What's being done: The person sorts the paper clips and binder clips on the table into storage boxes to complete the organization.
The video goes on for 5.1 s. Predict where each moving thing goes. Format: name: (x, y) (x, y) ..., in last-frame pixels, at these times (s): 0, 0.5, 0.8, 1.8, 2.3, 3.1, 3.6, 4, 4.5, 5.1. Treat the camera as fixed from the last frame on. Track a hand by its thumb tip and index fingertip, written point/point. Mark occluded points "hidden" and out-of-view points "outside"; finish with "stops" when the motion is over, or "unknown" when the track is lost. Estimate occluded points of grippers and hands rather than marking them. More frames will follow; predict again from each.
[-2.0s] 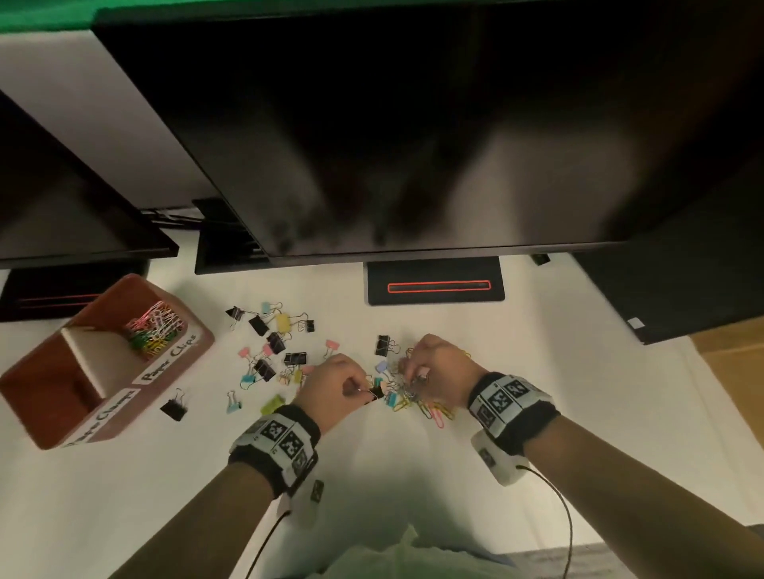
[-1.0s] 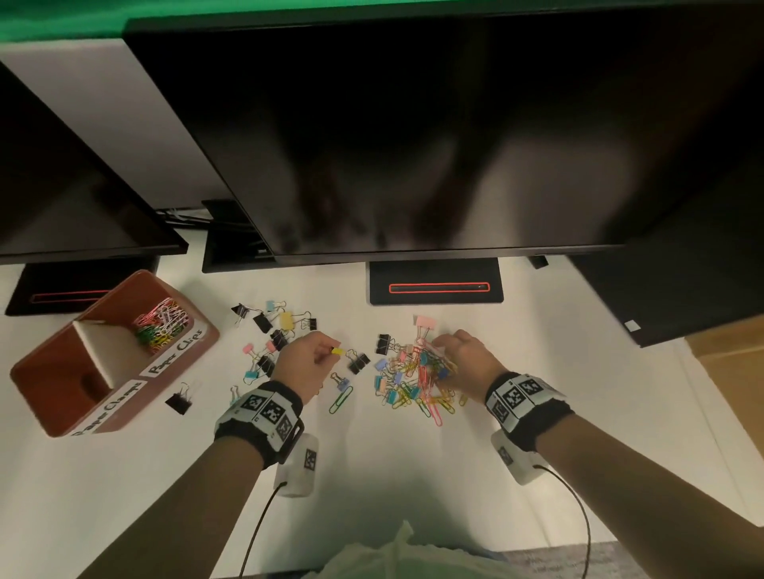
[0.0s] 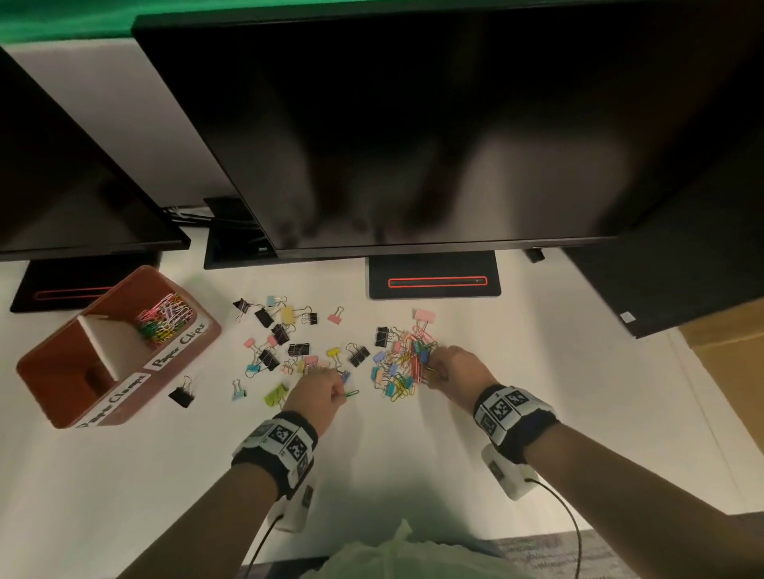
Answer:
black binder clip: (358, 355) (358, 355) (358, 355) (358, 355) (358, 355) (358, 355) (360, 356) (362, 356) (364, 357) (342, 352)
green paper clip: (350, 394) (349, 378) (334, 359) (392, 389) hidden hidden hidden hidden hidden hidden
bunch of colored paper clips: hidden hidden hidden (443, 380) (432, 380) (381, 334) (142, 296) (125, 302) hidden hidden
left hand: (343, 394)/(342, 392) (344, 380)/(348, 372) (333, 365)/(337, 350) (399, 390)/(393, 377) (387, 379)/(387, 376) (288, 345)/(292, 337) (110, 307)/(125, 307) (172, 313)/(183, 312) (371, 368)/(375, 349) (346, 363)/(353, 345)
right hand: (426, 382)/(428, 364) (428, 375)/(434, 371) (428, 375)/(433, 370) (440, 383)/(449, 385) (430, 382)/(431, 378) (377, 340)/(379, 336) (139, 306)/(149, 293) (236, 301)/(236, 306) (405, 373)/(397, 350) (432, 355)/(425, 353)

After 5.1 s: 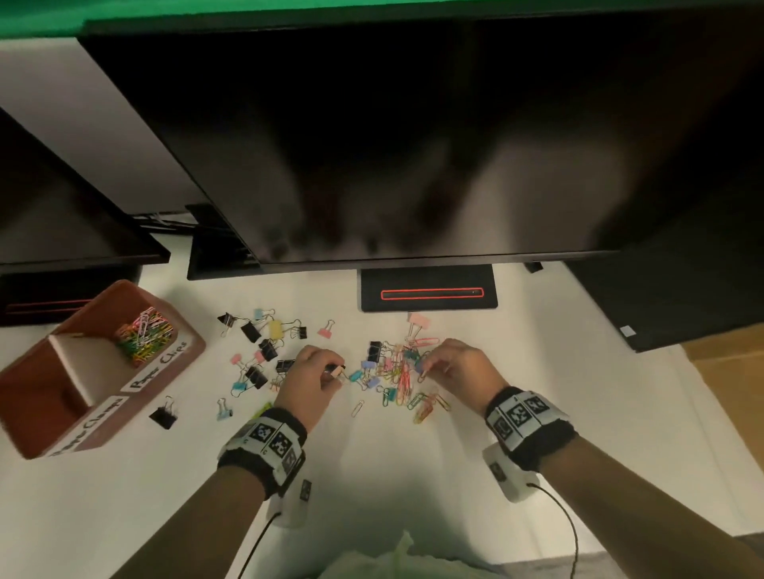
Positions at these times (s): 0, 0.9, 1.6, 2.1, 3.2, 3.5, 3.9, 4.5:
left hand: (337, 381)/(344, 362) (329, 392)/(337, 377) (312, 420)/(303, 416) (304, 418)/(304, 422) (385, 407)/(383, 411) (414, 396)/(413, 379) (400, 392)/(396, 385) (374, 380)/(378, 370)
right hand: (426, 373)/(419, 371) (415, 413)/(405, 401) (419, 406)/(415, 397) (430, 409)/(429, 403) (446, 397)/(441, 394) (454, 419)/(448, 405) (445, 417)/(443, 412) (435, 411)/(432, 413)

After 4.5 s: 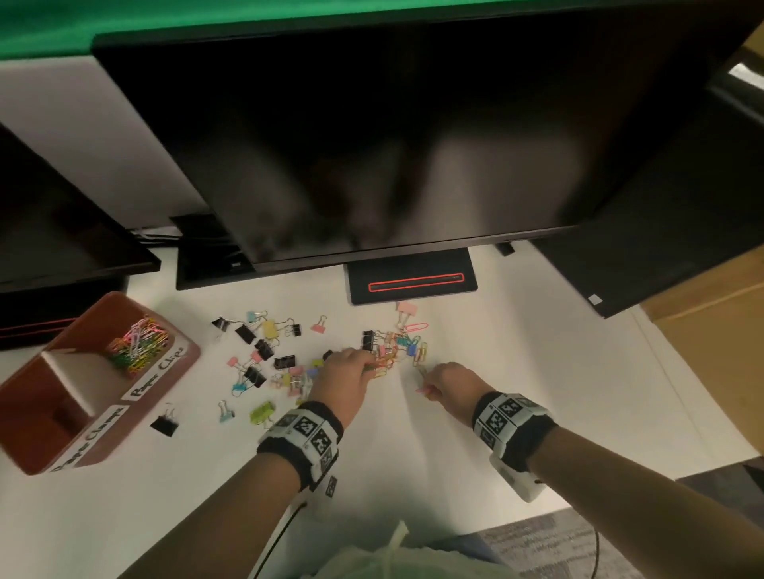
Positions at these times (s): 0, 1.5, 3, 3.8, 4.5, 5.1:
bunch of pink and yellow paper clips: hidden hidden (410, 338) (393, 340) (416, 366) (414, 364)
bunch of orange and yellow paper clips: hidden hidden (375, 364) (358, 348) (391, 365) (304, 355)
left hand: (371, 364)/(374, 356) (374, 356)/(376, 344) (375, 364)/(375, 352) (366, 357)/(365, 343) (391, 368)/(390, 357) (385, 374)/(385, 361)
right hand: (430, 389)/(427, 392) (408, 348)/(399, 338) (414, 336)/(412, 333) (398, 337)/(393, 337) (420, 375)/(412, 361) (417, 366)/(418, 365)

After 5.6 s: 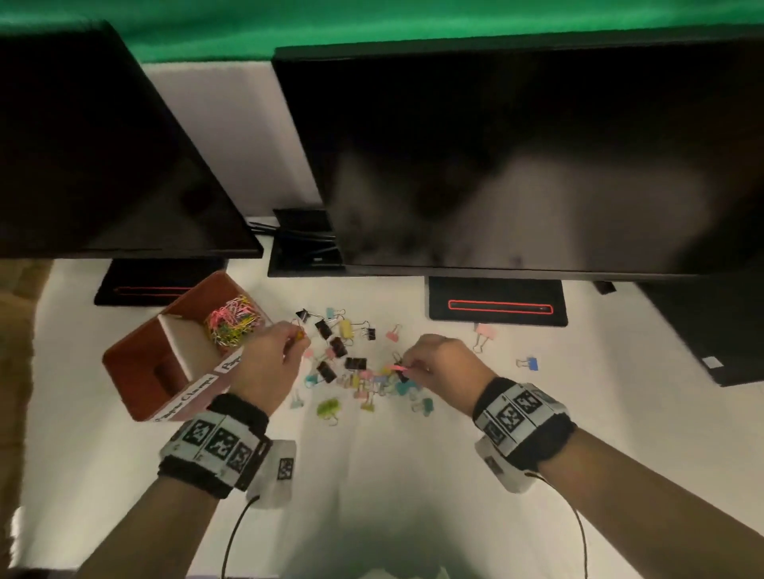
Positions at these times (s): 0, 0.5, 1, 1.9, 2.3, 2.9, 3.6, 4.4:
bunch of pink and yellow paper clips: (399, 368) (209, 307) hidden hidden hidden hidden hidden hidden
yellow paper clip: (492, 418) (492, 418) (492, 418) (492, 418) (492, 418) (482, 414) (476, 414) hidden
left hand: (306, 339)/(302, 345) (185, 327)/(176, 297) (354, 351)/(362, 339) (404, 338)/(407, 338) (425, 371)/(430, 365) (467, 408)/(469, 388) (448, 388)/(447, 391) (385, 380)/(388, 367)
right hand: (405, 369)/(402, 366) (203, 317)/(210, 295) (437, 358)/(427, 356) (464, 369)/(455, 367) (497, 388)/(493, 390) (494, 413)/(492, 413) (488, 416)/(478, 413) (446, 411)/(446, 410)

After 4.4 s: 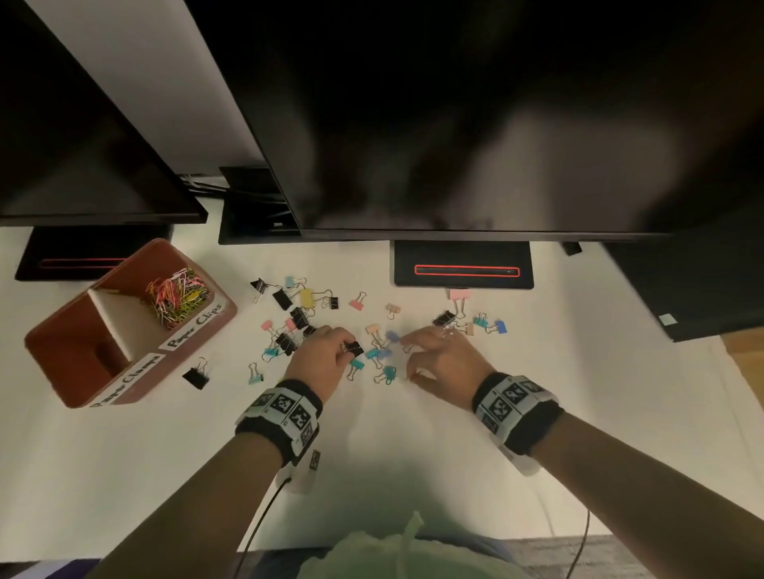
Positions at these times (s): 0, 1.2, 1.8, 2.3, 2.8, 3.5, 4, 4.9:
left hand: (350, 350)/(353, 337) (410, 383)/(409, 380) (341, 386)/(345, 353) (315, 383)/(323, 371) (351, 350)/(344, 351) (351, 357)/(358, 350) (266, 370)/(264, 369) (261, 376)/(264, 325)
right hand: (412, 379)/(412, 378) (445, 374)/(443, 371) (400, 369)/(399, 370) (392, 363)/(392, 360) (434, 372)/(434, 371) (458, 370)/(460, 371) (318, 377)/(319, 374) (314, 343)/(320, 341)

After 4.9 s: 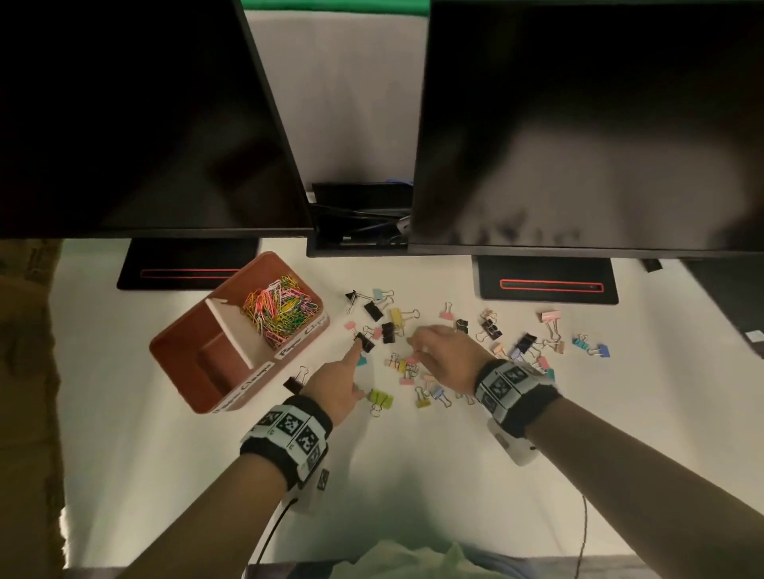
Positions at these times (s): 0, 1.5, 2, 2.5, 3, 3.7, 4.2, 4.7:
large black binder clip: (294, 384) hidden (326, 398) (275, 373) (218, 345) stops
teal binder clip: (362, 359) (362, 359) (370, 366) (209, 361) (211, 371) stops
light blue binder clip: (350, 385) (350, 385) (350, 385) (350, 385) (350, 385) (349, 378) (359, 345) (341, 379)
small pink binder clip: (350, 325) (350, 325) (350, 325) (350, 325) (350, 325) (350, 325) (362, 339) (344, 380)
bunch of black binder clips: (364, 304) (364, 304) (364, 304) (364, 304) (364, 304) (394, 310) (415, 314) (401, 336)
left hand: (364, 386)/(362, 335) (322, 394)/(323, 358) (313, 403)/(329, 385) (173, 348)/(171, 318) (345, 393)/(348, 344) (351, 378)/(355, 377) (361, 346)/(361, 321) (348, 385)/(346, 368)
right hand: (416, 354)/(419, 351) (357, 377)/(338, 342) (364, 374)/(359, 367) (195, 374)/(186, 346) (376, 329)/(356, 284) (393, 311)/(382, 311) (410, 322)/(397, 313) (400, 339)/(388, 330)

